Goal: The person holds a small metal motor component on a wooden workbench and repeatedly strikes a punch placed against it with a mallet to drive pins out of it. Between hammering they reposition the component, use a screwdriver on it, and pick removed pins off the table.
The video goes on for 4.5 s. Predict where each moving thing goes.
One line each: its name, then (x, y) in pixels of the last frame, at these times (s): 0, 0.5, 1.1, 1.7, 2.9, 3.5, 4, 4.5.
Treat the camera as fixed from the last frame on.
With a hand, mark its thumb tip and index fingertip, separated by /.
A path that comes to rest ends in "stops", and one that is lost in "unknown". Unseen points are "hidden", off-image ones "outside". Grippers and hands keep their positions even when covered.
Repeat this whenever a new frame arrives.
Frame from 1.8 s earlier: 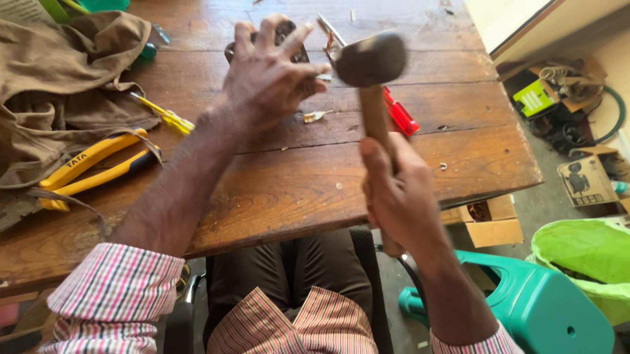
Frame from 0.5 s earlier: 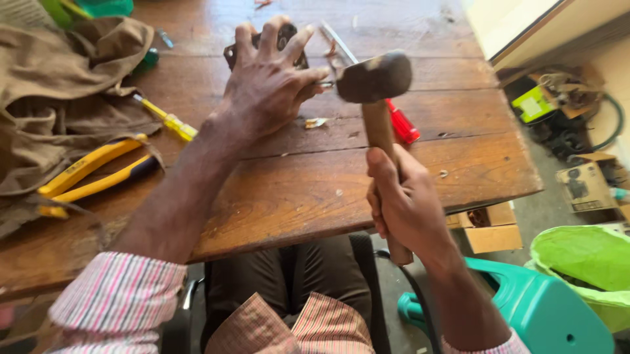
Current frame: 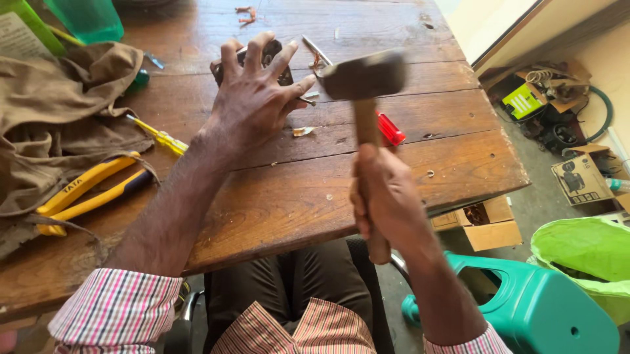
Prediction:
small sledge hammer with wooden handle: (367, 128) (433, 121) (428, 122) (428, 122) (428, 122) (440, 131) (383, 129) (355, 129)
long steel nail punch: (303, 99) (283, 92) (283, 92) (292, 99) (287, 96) (298, 93) (297, 89) (294, 87)
left hand: (300, 102)/(310, 78) (276, 114)/(291, 27) (289, 128)/(272, 34) (290, 124)/(260, 28) (298, 112)/(300, 66) (295, 101)/(296, 82) (295, 98)/(296, 78) (294, 96)/(293, 76)
right hand: (370, 152)/(361, 177) (422, 135)/(443, 138) (313, 131)/(314, 97) (318, 124)/(329, 111) (303, 116)/(297, 103) (434, 142)/(455, 134) (388, 154)/(381, 172) (354, 162)/(354, 180)

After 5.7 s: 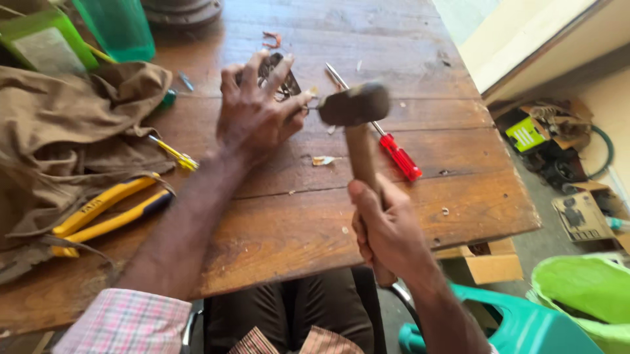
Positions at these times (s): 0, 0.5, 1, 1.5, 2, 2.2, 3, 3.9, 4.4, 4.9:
small sledge hammer with wooden handle: (360, 157) (389, 151) (455, 159) (445, 165) stops
square metal motor stator: (268, 85) (267, 87) (267, 94) (273, 99) (283, 104) (286, 106) (289, 109) stops
long steel nail punch: (309, 107) (303, 115) (309, 110) (304, 120) (311, 123) (314, 129) (313, 131) (312, 129) (313, 138) (319, 129)
left hand: (306, 120)/(308, 99) (305, 126)/(302, 92) (281, 97)/(274, 43) (285, 71)/(271, 57) (291, 81)/(281, 66) (294, 80)/(283, 65) (294, 80)/(285, 67) stops
right hand: (352, 184)/(354, 205) (383, 184)/(371, 201) (446, 167)/(469, 165) (315, 135)/(329, 137) (320, 133)/(333, 154) (325, 136)/(337, 153) (319, 137)/(332, 153) (327, 138)/(332, 158) (324, 141)/(331, 155) (324, 139)/(331, 153)

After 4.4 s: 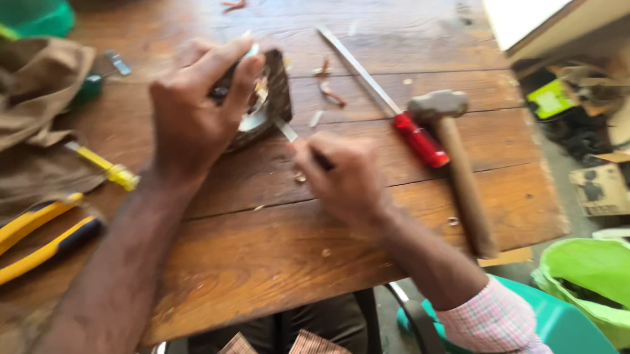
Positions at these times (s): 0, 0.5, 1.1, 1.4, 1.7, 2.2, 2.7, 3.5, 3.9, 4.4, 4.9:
small sledge hammer with wooden handle: (457, 159) (457, 159) (457, 159) (457, 159) (457, 159) (457, 159) (457, 159) (457, 159) (463, 153) (473, 148) (384, 133)
square metal motor stator: (252, 98) (252, 96) (255, 103) (248, 94) (247, 97) (235, 90) (235, 90) (244, 88) (235, 73) (237, 64) (238, 62)
long steel nail punch: (286, 131) (292, 120) (287, 139) (291, 120) (302, 119) (270, 141) (270, 142) (273, 144) (261, 114) (268, 99) (274, 85)
left hand: (250, 61)/(241, 43) (250, 58)/(239, 40) (254, 61)/(246, 54) (240, 52)/(236, 33) (241, 55)/(231, 38) (221, 47)/(222, 37) (229, 52)/(224, 34) (282, 142)/(285, 98) (271, 121)/(277, 88) (268, 127)/(268, 53) (270, 121)/outside
right hand: (300, 136)/(312, 152) (298, 134)/(311, 150) (306, 137)/(327, 158) (292, 126)/(314, 153) (323, 133)/(332, 149) (293, 158)/(297, 153) (287, 160)/(292, 158) (278, 162)/(287, 159) (446, 137)/(465, 125) (464, 161)/(472, 167) (363, 190)/(367, 194)

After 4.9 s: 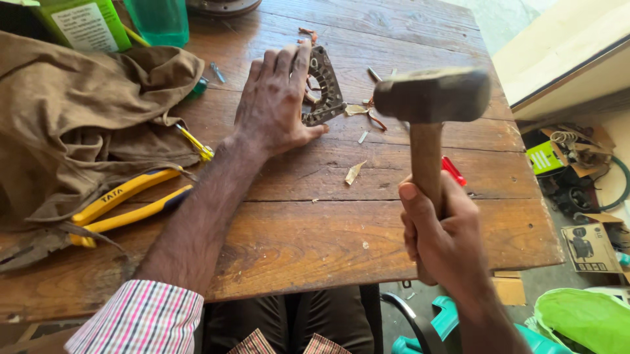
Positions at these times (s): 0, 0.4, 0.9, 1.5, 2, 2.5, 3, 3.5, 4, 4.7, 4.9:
small sledge hammer with wooden handle: (426, 152) (405, 153) (407, 161) (444, 172) (431, 182) (441, 172) (435, 179) (433, 179) (437, 177) (367, 161) (441, 171)
square metal motor stator: (308, 88) (308, 89) (309, 85) (309, 89) (305, 83) (295, 100) (308, 95) (295, 110) (292, 117) (298, 120) (299, 120)
long steel nail punch: (333, 109) (330, 107) (330, 109) (329, 123) (332, 110) (326, 116) (340, 108) (328, 104) (316, 99) (315, 107) (315, 106)
left hand: (321, 137)/(300, 41) (323, 140)/(301, 41) (326, 144)/(303, 38) (324, 154)/(306, 44) (324, 142)/(292, 40) (340, 86)/(302, 47) (332, 68)/(292, 66) (280, 81)/(256, 99) (309, 117)/(296, 74) (318, 112)/(301, 67) (317, 113)/(296, 71)
right hand: (412, 190)/(410, 196) (394, 189)/(401, 195) (393, 197)/(409, 207) (413, 197)/(422, 197) (409, 201)/(420, 215) (422, 200)/(420, 209) (416, 202)/(421, 213) (413, 202)/(419, 215) (412, 204)/(416, 215) (347, 194)/(346, 202) (390, 200)/(382, 206)

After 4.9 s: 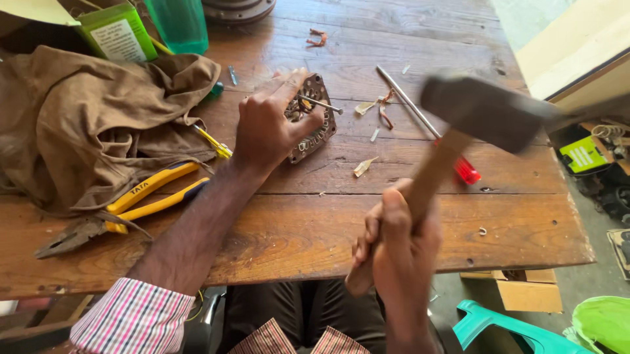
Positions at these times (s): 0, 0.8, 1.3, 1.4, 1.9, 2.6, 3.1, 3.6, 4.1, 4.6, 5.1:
small sledge hammer with wooden handle: (440, 162) (363, 164) (373, 164) (398, 165) (364, 164) (403, 169) (353, 154) (415, 137) (406, 144) stops
long steel nail punch: (321, 103) (314, 95) (318, 94) (317, 96) (319, 101) (309, 94) (312, 93) (316, 93) (319, 89) (323, 85) (313, 87)
left hand: (322, 110)/(302, 71) (322, 101)/(300, 69) (319, 97)/(298, 69) (319, 98)/(297, 69) (317, 105)/(297, 70) (309, 103)/(292, 70) (311, 102)/(292, 66) (315, 104)/(304, 54) (325, 128)/(302, 53) (328, 144)/(292, 50) (325, 101)/(305, 60)
right hand: (388, 192)/(382, 198) (333, 206)/(338, 210) (344, 198)/(349, 201) (354, 193)/(357, 195) (339, 185)/(344, 183) (356, 183)/(356, 192) (333, 188)/(342, 201) (407, 155)/(425, 151) (313, 98)/(318, 82) (345, 85)/(353, 83) (330, 92)/(337, 84)

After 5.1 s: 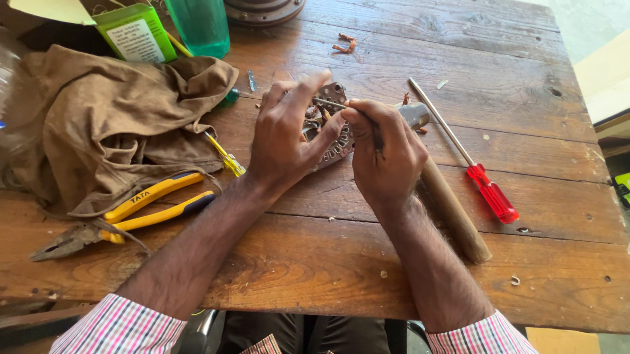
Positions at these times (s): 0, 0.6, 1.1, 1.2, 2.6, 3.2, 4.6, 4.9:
small sledge hammer with wooden handle: (433, 179) (422, 167) (458, 152) (505, 174) (477, 190) (390, 171) (514, 229) (496, 180)
square metal motor stator: (320, 126) (324, 130) (323, 128) (323, 127) (334, 124) (329, 105) (345, 126) (350, 133)
long steel nail punch: (332, 103) (341, 95) (348, 95) (348, 94) (345, 105) (330, 84) (353, 94) hidden
left hand: (345, 118)/(327, 71) (335, 103)/(335, 88) (337, 102)/(337, 89) (336, 102)/(337, 89) (348, 172)/(322, 63) (349, 154)/(302, 46) (366, 178)/(323, 62) (367, 186)/(334, 68)
right hand: (351, 111)/(359, 102) (417, 135)/(439, 130) (455, 176)/(436, 180) (452, 203)/(439, 207) (420, 223)/(419, 231) (368, 209)/(374, 220) (418, 226)/(419, 230) (441, 234)/(441, 238)

